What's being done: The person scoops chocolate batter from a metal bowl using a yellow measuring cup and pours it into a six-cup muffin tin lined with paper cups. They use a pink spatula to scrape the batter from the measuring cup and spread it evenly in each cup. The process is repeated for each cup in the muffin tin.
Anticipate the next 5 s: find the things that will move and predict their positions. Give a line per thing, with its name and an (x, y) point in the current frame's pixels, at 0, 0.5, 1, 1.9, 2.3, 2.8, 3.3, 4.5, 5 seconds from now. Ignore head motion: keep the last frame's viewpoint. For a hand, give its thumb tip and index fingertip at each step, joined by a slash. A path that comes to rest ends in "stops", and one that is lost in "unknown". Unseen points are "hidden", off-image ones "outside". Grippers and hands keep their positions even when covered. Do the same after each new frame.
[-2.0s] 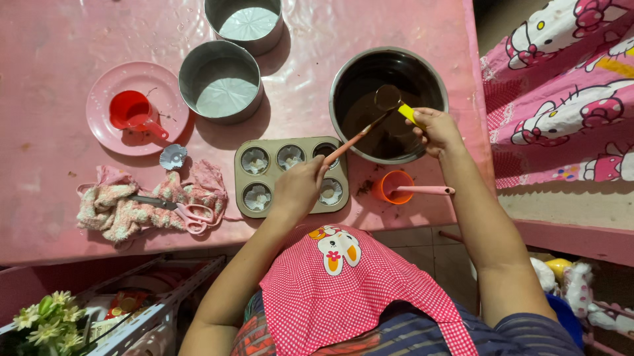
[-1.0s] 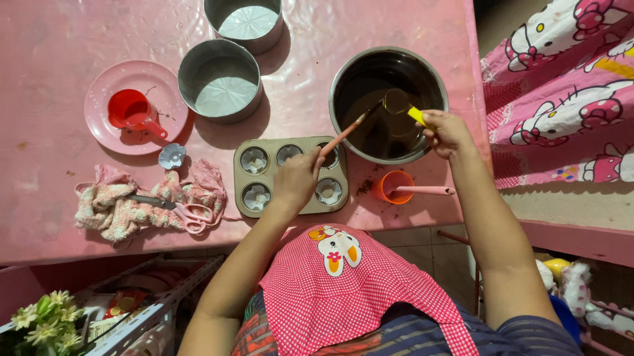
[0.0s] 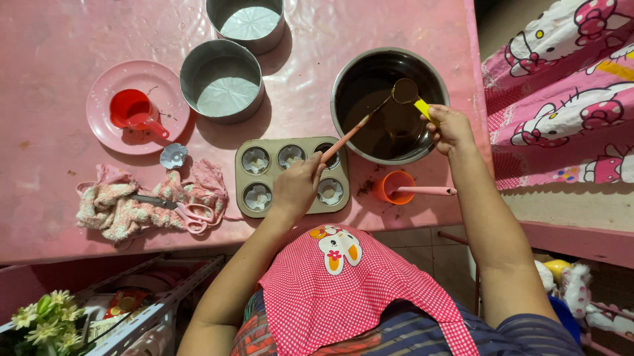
yellow measuring cup: (412, 97) (410, 95) (393, 103) (405, 121) (415, 110) (400, 105) (400, 108) (404, 103) (409, 104)
pink spatula with chocolate-coated blade: (357, 129) (360, 135) (359, 131) (347, 134) (348, 137) (359, 136) (360, 134) (351, 127) (343, 121)
left hand: (324, 167)/(321, 153) (329, 169)/(327, 155) (337, 156)/(333, 146) (314, 158)/(314, 149) (313, 164)/(315, 153) (330, 160)/(331, 149) (330, 157)/(330, 147) (319, 153)/(320, 144) (311, 147)/(318, 155)
right hand: (428, 107)/(427, 105) (426, 106)/(425, 103) (412, 111)/(410, 106) (425, 124)/(423, 119) (433, 116)/(431, 111) (419, 111)/(417, 106) (419, 114)/(417, 110) (422, 109)/(422, 105) (428, 110)/(426, 106)

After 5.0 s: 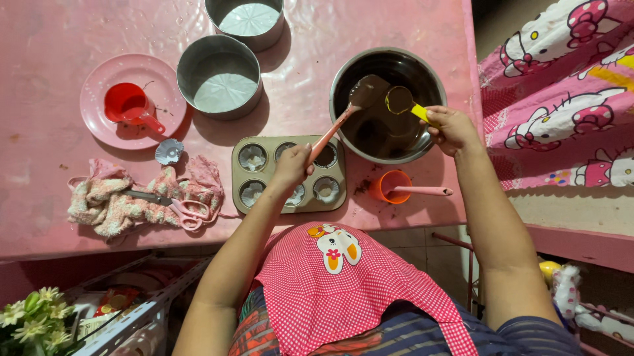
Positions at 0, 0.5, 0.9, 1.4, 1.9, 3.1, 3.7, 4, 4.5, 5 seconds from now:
yellow measuring cup: (407, 105) (404, 97) (407, 95) (417, 90) (401, 94) (384, 107) (319, 142) (306, 146) (306, 155) (307, 156)
pink spatula with chocolate-coated blade: (342, 120) (353, 133) (352, 130) (361, 129) (365, 129) (371, 132) stops
left hand: (309, 146)/(316, 154) (325, 152)/(328, 150) (321, 154)/(323, 148) (326, 160)/(326, 148) (337, 154)/(335, 145) (349, 180)/(350, 168) (266, 184)/(264, 173) (263, 187)/(254, 170) (262, 186)/(246, 169) (271, 190)/(244, 168)
right hand: (426, 111)/(424, 107) (423, 105)/(421, 101) (425, 102)/(424, 100) (433, 100)/(433, 97) (420, 102)/(418, 99) (407, 117)/(404, 112) (340, 155)/(337, 150) (326, 158)/(323, 153) (323, 167)/(321, 162) (322, 166)/(320, 162)

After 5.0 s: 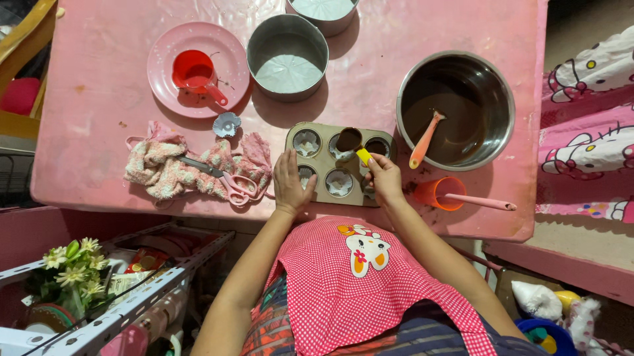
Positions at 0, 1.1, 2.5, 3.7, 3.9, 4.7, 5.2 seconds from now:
left hand: (317, 175)/(295, 149) (323, 181)/(299, 144) (326, 179)/(304, 138) (324, 170)/(320, 148) (330, 169)/(331, 154) (330, 158)/(333, 157) (333, 168)/(334, 157)

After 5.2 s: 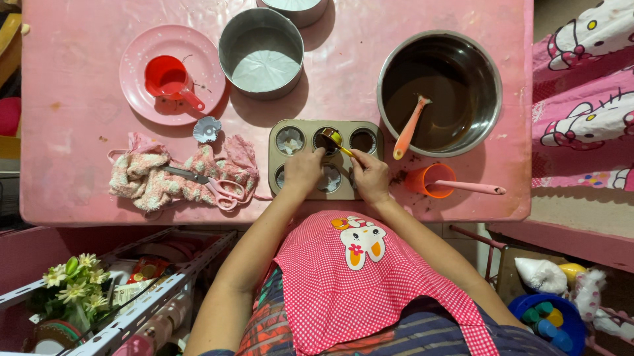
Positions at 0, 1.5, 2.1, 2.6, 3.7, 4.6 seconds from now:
yellow measuring cup: (335, 140) (328, 146) (336, 142) (342, 134) (454, 106) (472, 104)
pink spatula with chocolate-coated blade: (413, 121) (413, 121) (413, 121) (413, 121) (413, 121) (425, 99)
left hand: (321, 165)/(322, 154) (308, 176)/(309, 162) (313, 177)/(311, 166) (312, 176)/(310, 166) (397, 158)/(394, 137) (412, 118)/(403, 112)
right hand: (352, 158)/(349, 150) (347, 166)/(340, 156) (351, 158)/(350, 148) (356, 154)/(353, 151) (461, 140)/(458, 136) (492, 113)/(488, 108)

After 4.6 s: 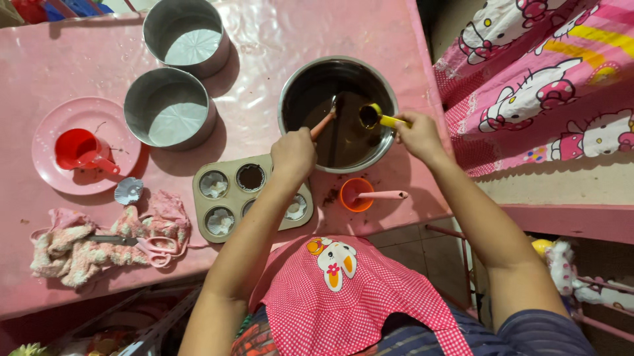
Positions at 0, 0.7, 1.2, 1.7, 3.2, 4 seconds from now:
yellow measuring cup: (375, 118) (369, 105) (360, 119) (337, 124) (352, 103) (348, 108)
pink spatula with chocolate-coated blade: (323, 124) (325, 152) (303, 135) (297, 125) (302, 144) (302, 145)
left hand: (314, 144)/(305, 140) (306, 162)/(301, 170) (292, 151)/(289, 156) (289, 143)/(279, 143) (283, 186)/(277, 171) (285, 188)/(280, 173)
right hand: (394, 122)/(390, 118) (387, 111)/(382, 106) (378, 121)/(375, 117) (355, 122)/(349, 118) (373, 107)/(371, 103) (369, 112)/(366, 108)

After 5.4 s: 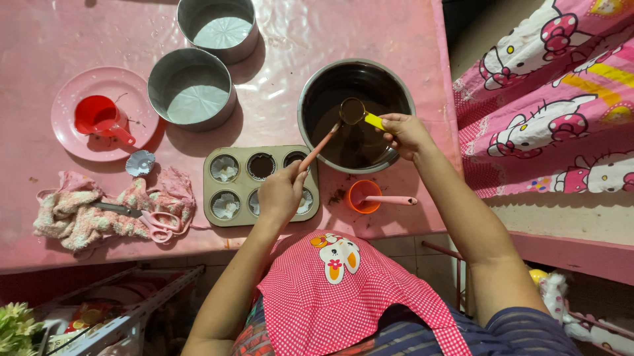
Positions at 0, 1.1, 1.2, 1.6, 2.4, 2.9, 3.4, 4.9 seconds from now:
yellow measuring cup: (361, 115) (383, 105) (380, 104) (375, 100) (373, 103) (367, 103) (379, 102) (361, 109)
pink spatula with chocolate-coated blade: (323, 143) (330, 151) (335, 151) (335, 144) (323, 136) (338, 142) (330, 148) (330, 139)
left hand: (307, 174)/(302, 161) (302, 186)/(300, 171) (308, 185)/(306, 170) (312, 177)/(309, 162) (306, 168)/(302, 153) (317, 172)/(315, 158) (306, 185)/(302, 169) (311, 168)/(307, 155)
right hand: (380, 121)/(378, 116) (402, 113)/(400, 109) (398, 112)/(398, 109) (392, 111)/(391, 108) (391, 114)/(390, 110) (385, 113)/(384, 110) (398, 111)/(396, 108) (382, 116)/(379, 112)

